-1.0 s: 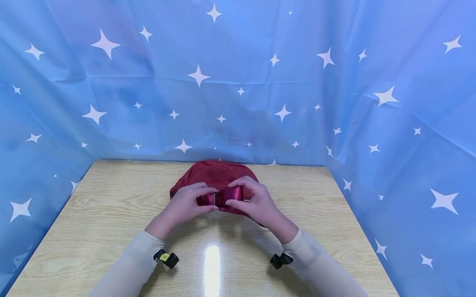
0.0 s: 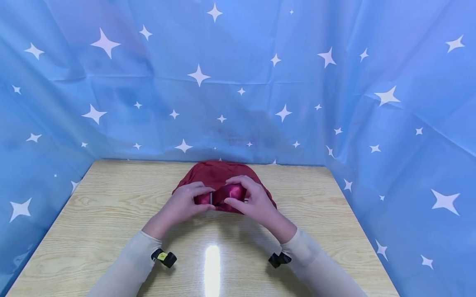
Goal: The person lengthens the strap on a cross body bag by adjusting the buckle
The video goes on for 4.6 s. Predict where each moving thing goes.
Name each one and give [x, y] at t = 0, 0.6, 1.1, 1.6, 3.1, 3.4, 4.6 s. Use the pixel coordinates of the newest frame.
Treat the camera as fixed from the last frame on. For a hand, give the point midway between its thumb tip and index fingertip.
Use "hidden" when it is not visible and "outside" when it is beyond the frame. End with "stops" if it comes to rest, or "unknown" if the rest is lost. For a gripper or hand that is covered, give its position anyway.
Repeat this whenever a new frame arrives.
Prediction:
right hand: [232, 193] [254, 196] [252, 207] [258, 208] [251, 210] [257, 211] [260, 207]

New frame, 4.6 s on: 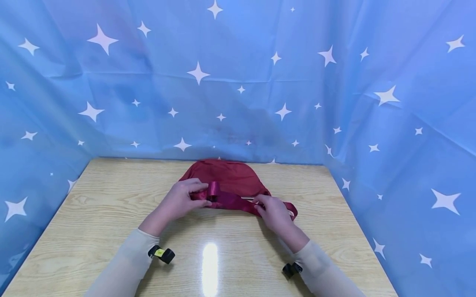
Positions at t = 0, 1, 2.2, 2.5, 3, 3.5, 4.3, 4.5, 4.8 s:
right hand: [259, 206] [252, 206] [248, 202] [246, 202] [232, 198] [238, 200] [234, 197] [237, 198] [230, 198]

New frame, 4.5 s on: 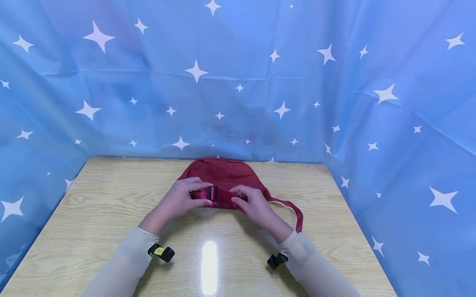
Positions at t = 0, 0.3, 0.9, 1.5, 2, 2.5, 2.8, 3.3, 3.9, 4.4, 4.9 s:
left hand: [218, 196] [218, 196] [220, 197] [204, 195] [205, 196] [208, 196] [209, 196] [212, 196] [203, 200] [206, 199] [201, 200]
right hand: [236, 197] [229, 197] [220, 198] [221, 195] [218, 196] stops

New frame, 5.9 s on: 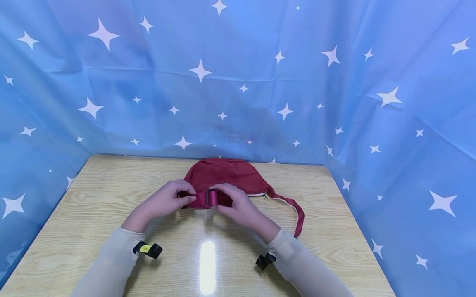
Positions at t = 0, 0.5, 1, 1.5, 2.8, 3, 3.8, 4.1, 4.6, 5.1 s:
left hand: [201, 200] [206, 198] [211, 200] [213, 200] [209, 200] [208, 199] [206, 198] stops
right hand: [217, 197] [214, 198] [214, 198] [215, 199] [209, 195] [209, 195] [225, 202] [228, 202] [235, 201] [220, 195]

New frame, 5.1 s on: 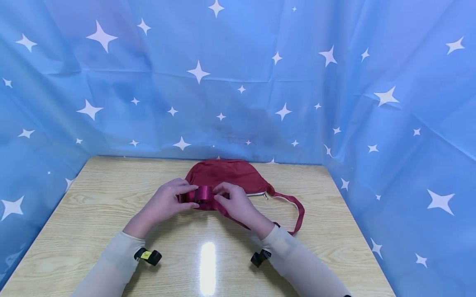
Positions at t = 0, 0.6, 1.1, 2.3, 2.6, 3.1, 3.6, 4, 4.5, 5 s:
left hand: [203, 198] [202, 198] [204, 198] [205, 199] [202, 198] [203, 198] [203, 198] [200, 199] [193, 199] [189, 195]
right hand: [219, 196] [230, 200] [215, 197] [215, 196] [220, 196] [220, 197] [205, 198] [205, 197] [205, 196] [211, 196]

